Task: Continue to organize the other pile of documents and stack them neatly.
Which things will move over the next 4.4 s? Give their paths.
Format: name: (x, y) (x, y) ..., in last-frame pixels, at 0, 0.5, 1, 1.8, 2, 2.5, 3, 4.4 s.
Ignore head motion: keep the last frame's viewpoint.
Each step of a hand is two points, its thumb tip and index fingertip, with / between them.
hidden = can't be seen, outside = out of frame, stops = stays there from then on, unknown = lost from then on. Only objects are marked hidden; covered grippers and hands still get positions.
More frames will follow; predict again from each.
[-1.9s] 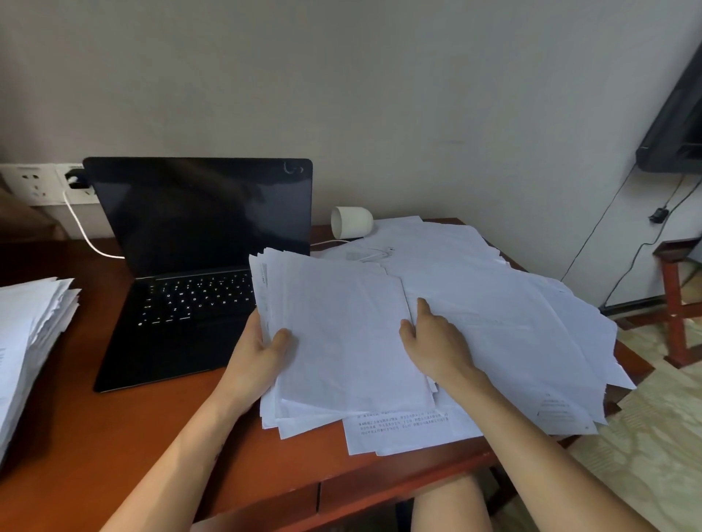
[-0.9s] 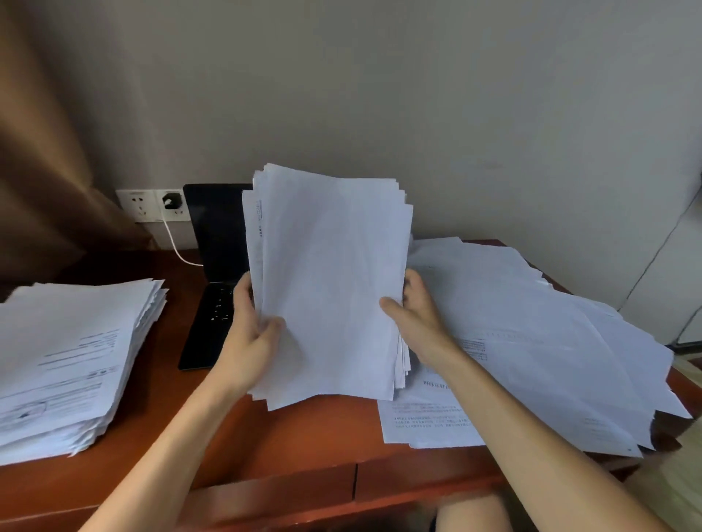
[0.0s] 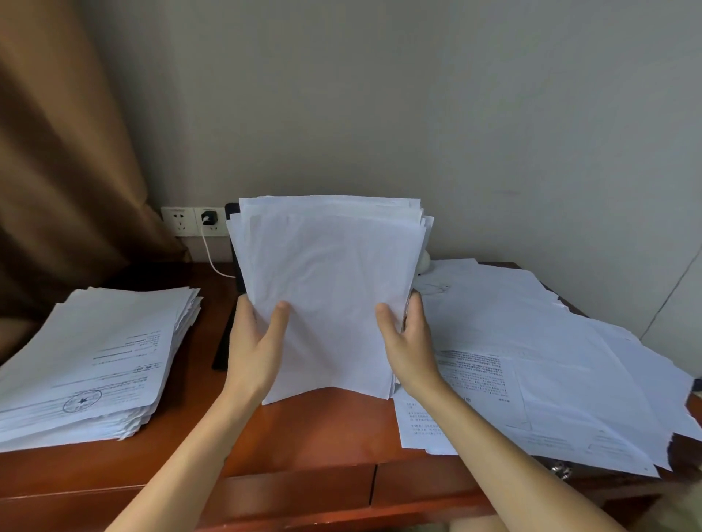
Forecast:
stack of white papers: (329, 296) (317, 291) (227, 300) (101, 351) (104, 351) (95, 353) (91, 349) (208, 298)
left hand: (284, 302)/(271, 290) (281, 326)/(271, 308) (167, 317)/(166, 296) (36, 359)/(25, 342) (34, 359)/(17, 350) outside outside (433, 355)/(427, 343)
right hand: (380, 307)/(386, 299) (370, 320)/(369, 308) (272, 304)/(273, 285) (130, 342)/(152, 332) (140, 345)/(166, 328) (127, 366)/(164, 335) (131, 369)/(150, 342) (488, 358)/(487, 332)

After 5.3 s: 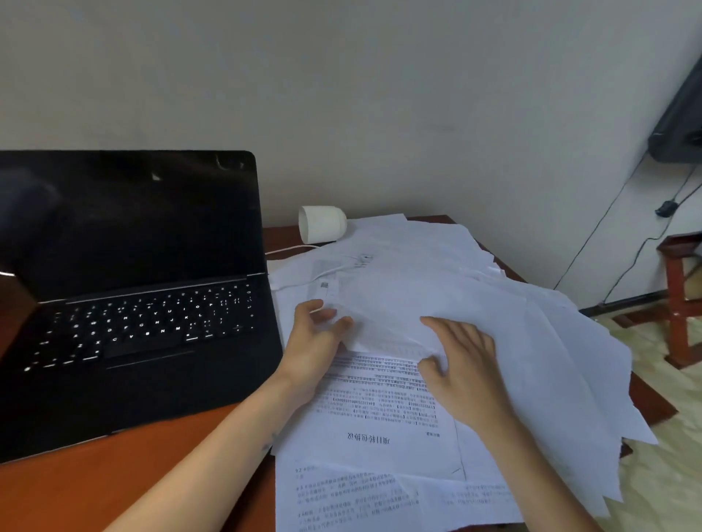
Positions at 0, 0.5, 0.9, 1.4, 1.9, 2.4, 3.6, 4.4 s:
gathered sheaf of documents: (411, 318) (420, 316) (410, 341) (396, 386) (400, 385) (429, 327) (378, 335) (394, 354)
left hand: (349, 316)/(331, 300) (356, 318)/(349, 297) (337, 341)/(325, 309) (318, 348)/(311, 320) (304, 347)/(302, 326) (352, 322)/(314, 301) (333, 333)/(331, 302) (329, 332)/(334, 308)
right hand: (430, 359)/(423, 323) (441, 355)/(423, 329) (458, 337)/(451, 312) (428, 378)/(446, 309) (431, 355)/(443, 342) (476, 328)/(479, 318) (517, 355)/(554, 343) (469, 324)/(475, 312)

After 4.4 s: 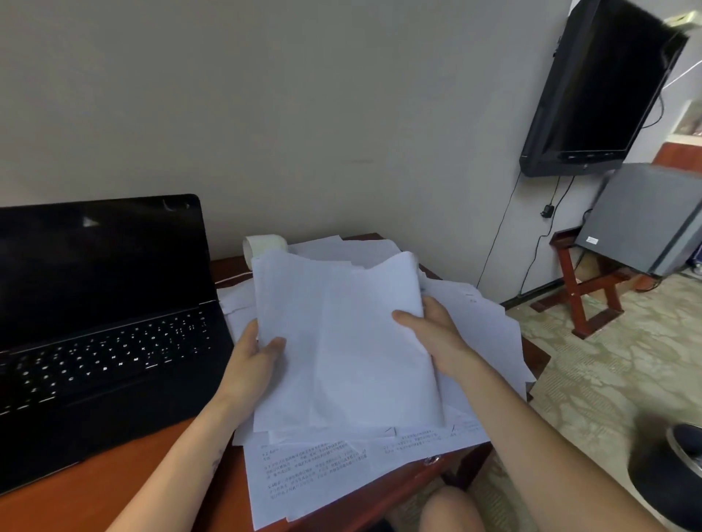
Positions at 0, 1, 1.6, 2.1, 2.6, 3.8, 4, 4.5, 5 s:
gathered sheaf of documents: (335, 346) (266, 337) (244, 340) (196, 357) (168, 380) (201, 463) (198, 467) (217, 448) (197, 379)
printed text sheet with stamp: hidden (341, 314) (330, 330) (319, 341) (311, 354) (262, 390) (245, 411) (225, 423) (205, 366)
left hand: (279, 339)/(282, 318) (220, 343)/(220, 307) (202, 346)/(197, 312) (156, 366)/(138, 335) (127, 394)/(104, 363) (149, 427)/(159, 409) (153, 413)/(154, 415) (165, 446)/(161, 420) (139, 404)/(124, 361)
right hand: (390, 313)/(397, 305) (328, 339)/(371, 314) (336, 401)/(337, 348) (340, 405)/(336, 365) (324, 437)/(321, 370) (293, 426)/(298, 400) (282, 479)/(276, 446) (283, 444)/(281, 407) (285, 365)/(298, 327)

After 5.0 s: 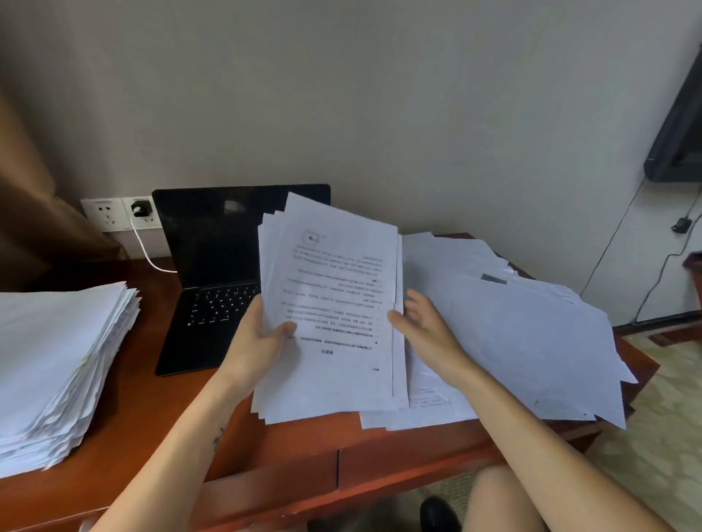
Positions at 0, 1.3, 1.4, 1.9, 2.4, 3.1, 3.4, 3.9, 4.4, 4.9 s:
gathered sheaf of documents: (329, 313) (399, 262) (402, 266) (396, 290) (393, 304) (391, 310) (392, 309) (407, 326) (394, 333) (402, 332)
printed text sheet with stamp: (335, 305) (399, 258) (403, 263) (397, 288) (395, 303) (393, 308) (395, 307) (409, 324) (380, 316) hidden
blank white sheet: hidden (556, 336) (556, 336) (533, 324) (523, 323) (523, 322) (524, 324) (475, 308) (442, 319) (414, 319)
left hand: (293, 321)/(287, 290) (372, 264)/(367, 250) (370, 275)/(369, 261) (360, 287)/(363, 278) (358, 301)/(360, 292) (358, 302)/(358, 298) (360, 302)/(359, 299) (373, 311)/(378, 306) (390, 316)/(378, 314) (377, 311)/(378, 311)
right hand: (390, 315)/(402, 290) (447, 281)/(442, 268) (454, 283)/(449, 269) (472, 359)/(493, 320) (500, 329)/(508, 312) (468, 339)/(475, 319) (481, 350)/(486, 331) (475, 313)/(472, 295) (479, 331)/(502, 323) (449, 351)/(457, 324)

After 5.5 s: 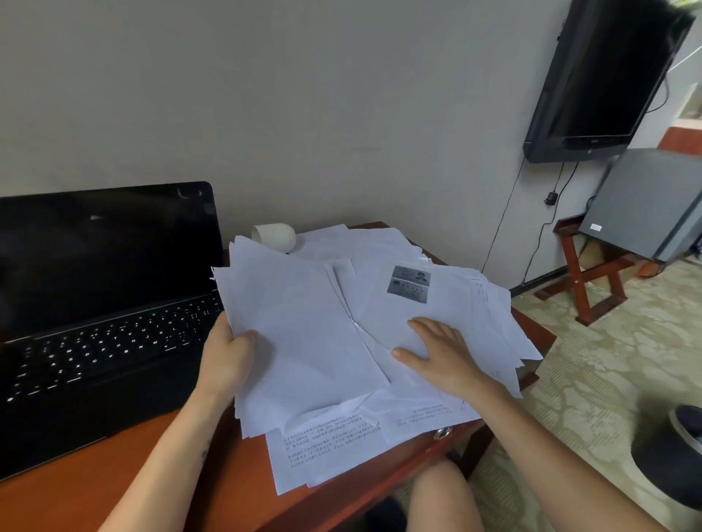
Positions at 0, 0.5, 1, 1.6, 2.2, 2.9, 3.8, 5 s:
gathered sheaf of documents: (298, 340) (295, 343) (310, 353) (325, 314) (352, 242) (341, 247) (343, 260) (194, 393)
ID card photocopy sheet: (411, 324) (406, 323) (313, 332) (321, 296) (364, 230) (359, 226) (354, 248) (152, 444)
left hand: (248, 339)/(258, 310) (242, 340)/(252, 315) (268, 325)/(278, 317) (283, 315)/(270, 290) (299, 239)/(283, 223) (254, 209)/(281, 209) (296, 237)/(288, 236) (136, 424)/(136, 406)
right hand: (396, 348)/(409, 319) (427, 314)/(423, 315) (351, 376)/(342, 367) (375, 308)/(384, 288) (403, 264)/(402, 243) (396, 270)/(395, 249) (391, 282)/(393, 251) (336, 387)/(342, 357)

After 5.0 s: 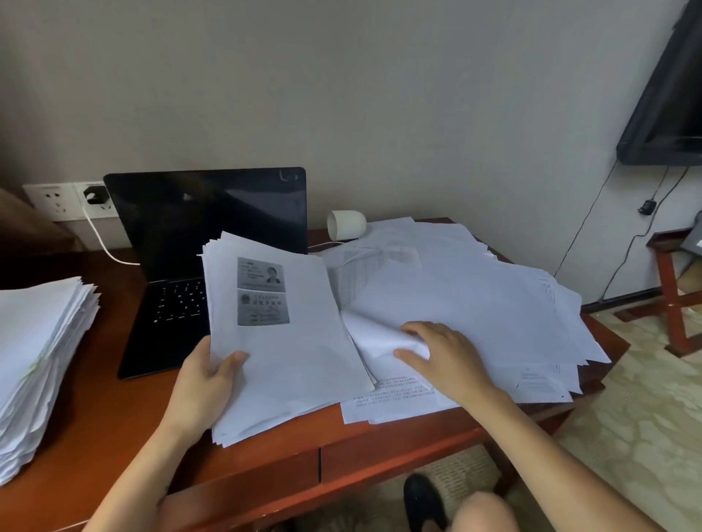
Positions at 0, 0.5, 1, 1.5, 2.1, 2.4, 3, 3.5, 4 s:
gathered sheaf of documents: (283, 335) (271, 340) (271, 343) (273, 343) (292, 357) (290, 360) (267, 370) (264, 358) (219, 355)
ID card photocopy sheet: (287, 331) (275, 337) (277, 338) (278, 339) (291, 350) (287, 355) (221, 339) hidden hidden
blank white sheet: (389, 313) (394, 304) (383, 310) (373, 304) (364, 309) (361, 310) (297, 337) (266, 346) (225, 342)
sheet with printed table: hidden hidden hidden hidden hidden hidden (363, 317) (363, 317) (348, 319)
left hand: (242, 349)/(242, 336) (229, 353)/(230, 340) (232, 356)/(234, 342) (230, 357)/(231, 342) (248, 358)/(255, 341) (241, 364)/(252, 343) (218, 356)/(233, 345) (225, 371)/(219, 348) (169, 381)/(163, 353)
right hand: (396, 351)/(403, 328) (420, 318)/(422, 306) (387, 358)/(394, 315) (365, 336)/(374, 324) (370, 342)/(357, 332) (367, 345)/(359, 337) (297, 396)/(282, 394) (334, 358)/(323, 342) (350, 353)/(356, 332)

